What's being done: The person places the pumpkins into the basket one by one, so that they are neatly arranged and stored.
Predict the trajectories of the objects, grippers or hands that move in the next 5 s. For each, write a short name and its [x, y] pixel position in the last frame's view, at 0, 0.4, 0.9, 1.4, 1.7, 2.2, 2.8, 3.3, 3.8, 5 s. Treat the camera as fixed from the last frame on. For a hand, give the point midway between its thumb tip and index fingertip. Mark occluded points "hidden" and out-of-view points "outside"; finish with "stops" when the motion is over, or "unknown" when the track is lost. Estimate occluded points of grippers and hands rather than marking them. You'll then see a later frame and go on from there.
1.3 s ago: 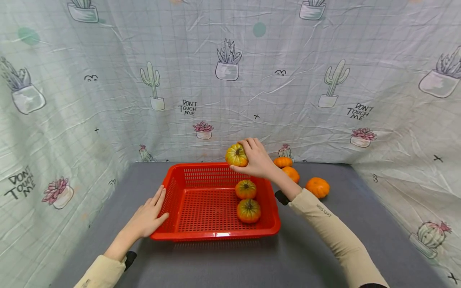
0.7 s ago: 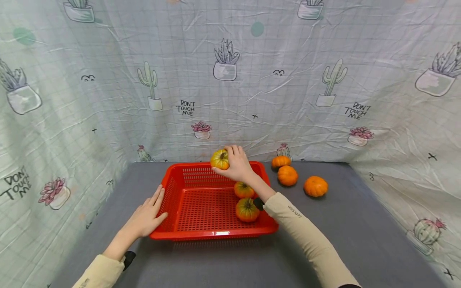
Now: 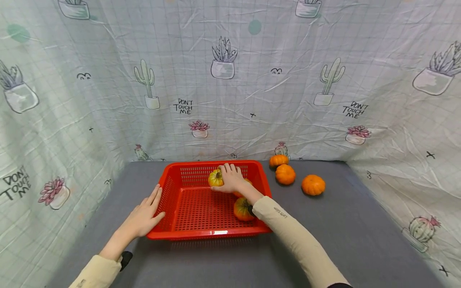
small orange and green pumpkin: [217, 178] [219, 185] [220, 186] stops
right hand: [213, 178] [215, 184] [216, 185] [217, 186] [217, 186] [216, 181] [226, 176] [251, 184] [272, 187] [285, 177]

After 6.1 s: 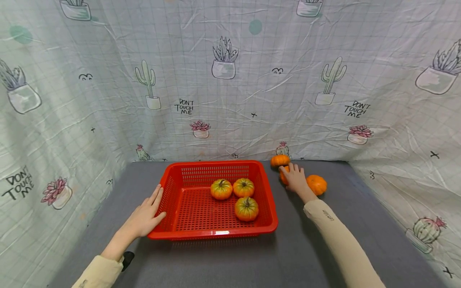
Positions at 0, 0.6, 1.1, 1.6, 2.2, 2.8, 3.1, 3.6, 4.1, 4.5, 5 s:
small orange and green pumpkin: [286, 176] [292, 179] [294, 180] [292, 179] [288, 179] [284, 180] [282, 179] [276, 177] [265, 181] [250, 192] [237, 199]
right hand: [282, 178] [287, 177] [291, 178] [290, 178] [284, 179] [279, 180] [277, 179] [271, 176] [259, 182] [245, 191] [230, 199]

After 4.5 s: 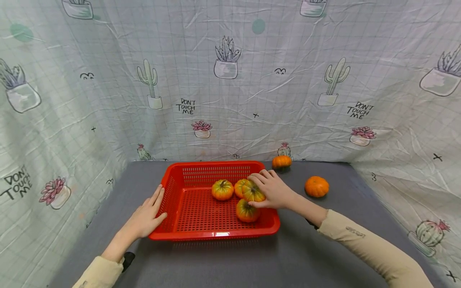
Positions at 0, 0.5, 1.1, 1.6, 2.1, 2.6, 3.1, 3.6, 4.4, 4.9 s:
small orange and green pumpkin: [253, 193] [239, 199] [229, 202] [227, 205] [225, 206] [223, 207] [222, 211] stops
right hand: [247, 192] [232, 200] [222, 205] [221, 208] [220, 208] [219, 208] [220, 208] [224, 208] [242, 199] [258, 196]

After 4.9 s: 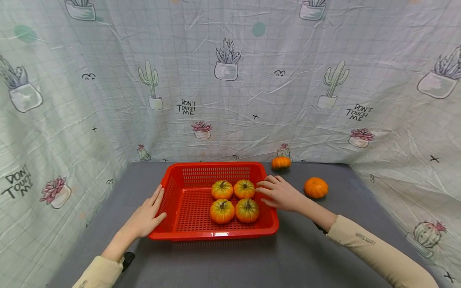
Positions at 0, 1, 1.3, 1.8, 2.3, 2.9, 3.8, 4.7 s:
right hand: [258, 197] [299, 193] [303, 192] [305, 188] [305, 189] stops

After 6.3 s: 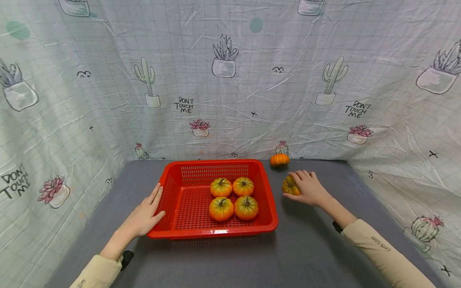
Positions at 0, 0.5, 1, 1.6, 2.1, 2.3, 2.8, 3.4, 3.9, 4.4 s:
small orange and green pumpkin: [292, 186] [281, 183] [267, 177] [247, 173] [225, 167] [219, 167] [208, 171] [196, 178] [195, 182] [193, 185]
right hand: [285, 186] [275, 183] [262, 176] [240, 172] [219, 167] [212, 165] [201, 170] [191, 177] [189, 179] [187, 182]

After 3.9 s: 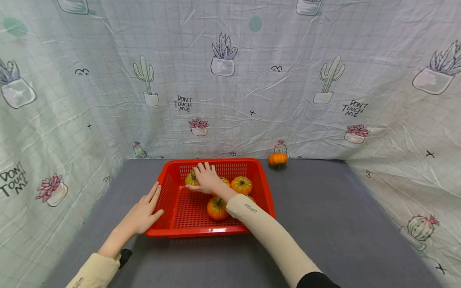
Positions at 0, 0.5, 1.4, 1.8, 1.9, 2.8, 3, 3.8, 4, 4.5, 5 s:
right hand: [187, 178] [185, 181] [188, 183] [187, 181] [187, 180] [216, 170] [237, 167] [285, 168] [289, 166] [283, 161] [278, 162]

